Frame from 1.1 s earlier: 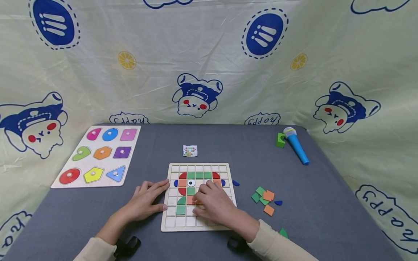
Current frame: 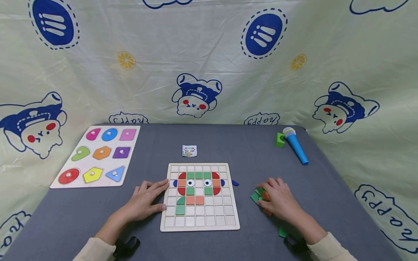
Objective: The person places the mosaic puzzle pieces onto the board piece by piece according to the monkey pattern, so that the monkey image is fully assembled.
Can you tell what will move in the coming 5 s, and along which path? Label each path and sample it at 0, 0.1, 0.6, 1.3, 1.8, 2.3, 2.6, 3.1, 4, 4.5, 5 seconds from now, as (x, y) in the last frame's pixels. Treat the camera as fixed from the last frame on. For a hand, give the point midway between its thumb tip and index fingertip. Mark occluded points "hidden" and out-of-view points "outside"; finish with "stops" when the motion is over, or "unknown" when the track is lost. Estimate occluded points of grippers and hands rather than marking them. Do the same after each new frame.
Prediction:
green square tile: (259, 191) (259, 191) (260, 190) (252, 187) (224, 196) (199, 205) (192, 208) stops
right hand: (263, 193) (265, 193) (267, 191) (260, 188) (234, 196) (209, 203) (203, 206) (200, 207) (220, 198) (256, 191) (272, 193)

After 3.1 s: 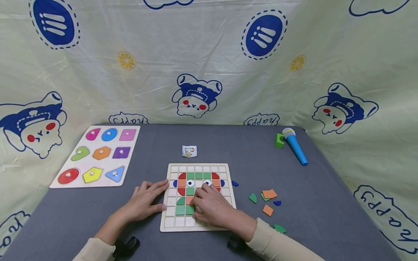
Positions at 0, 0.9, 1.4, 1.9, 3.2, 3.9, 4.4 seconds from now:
orange square tile: (268, 194) (268, 194) (268, 194) (268, 194) (247, 195) (209, 209) (200, 210)
right hand: (200, 207) (220, 198) (255, 192) (272, 193) (255, 196) (218, 208) (210, 209)

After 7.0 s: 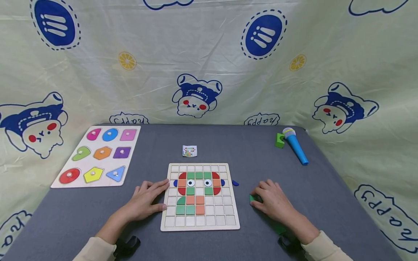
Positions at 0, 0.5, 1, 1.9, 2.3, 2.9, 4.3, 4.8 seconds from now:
green quarter-circle tile: (252, 199) (231, 202) (209, 207) stops
orange square tile: (268, 210) (268, 210) (268, 210) (268, 210) (268, 210) hidden (263, 207) (220, 212)
right hand: (257, 198) (236, 202) (216, 206) (215, 209) (224, 203) (262, 203) (269, 208) (227, 212)

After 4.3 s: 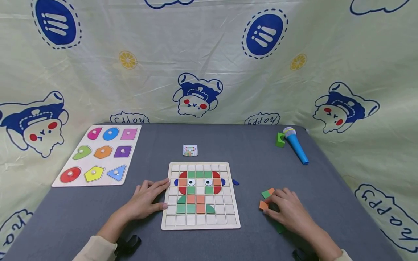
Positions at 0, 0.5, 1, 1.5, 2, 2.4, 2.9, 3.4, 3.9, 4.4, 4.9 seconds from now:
orange square tile: (263, 206) (220, 211) (187, 218) (180, 219) stops
green square tile: (266, 194) (266, 194) (266, 194) (266, 194) (266, 194) (266, 194) (266, 194) (266, 194) (267, 195) (266, 195) (249, 199)
right hand: (270, 207) (228, 211) (197, 217) (191, 218) (190, 219) (196, 212) (237, 198) (264, 194) (271, 195) (273, 195) (256, 200)

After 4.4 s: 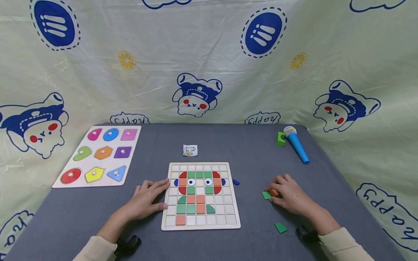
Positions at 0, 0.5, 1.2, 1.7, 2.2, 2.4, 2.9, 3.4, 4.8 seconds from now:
green square tile: (266, 195) (249, 199) (202, 216) (191, 218) stops
right hand: (273, 195) (256, 200) (211, 215) (200, 218) (199, 218) (199, 218) (210, 209) (248, 193) (282, 193)

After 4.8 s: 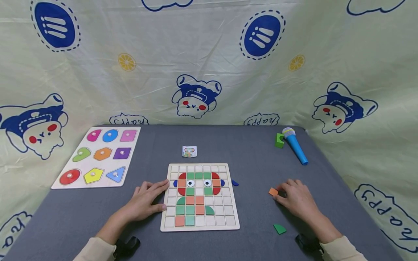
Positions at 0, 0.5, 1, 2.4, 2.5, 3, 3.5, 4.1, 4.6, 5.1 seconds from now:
orange square tile: (273, 192) (266, 192) (236, 198) (200, 219) stops
green quarter-circle tile: (280, 229) (280, 229) (280, 229) (280, 229) (280, 229) (280, 229) (280, 229) (280, 229) (280, 229) (268, 228)
right hand: (281, 194) (274, 194) (245, 200) (210, 218) (209, 218) (210, 217) (231, 213) (274, 221) (288, 221) (273, 225)

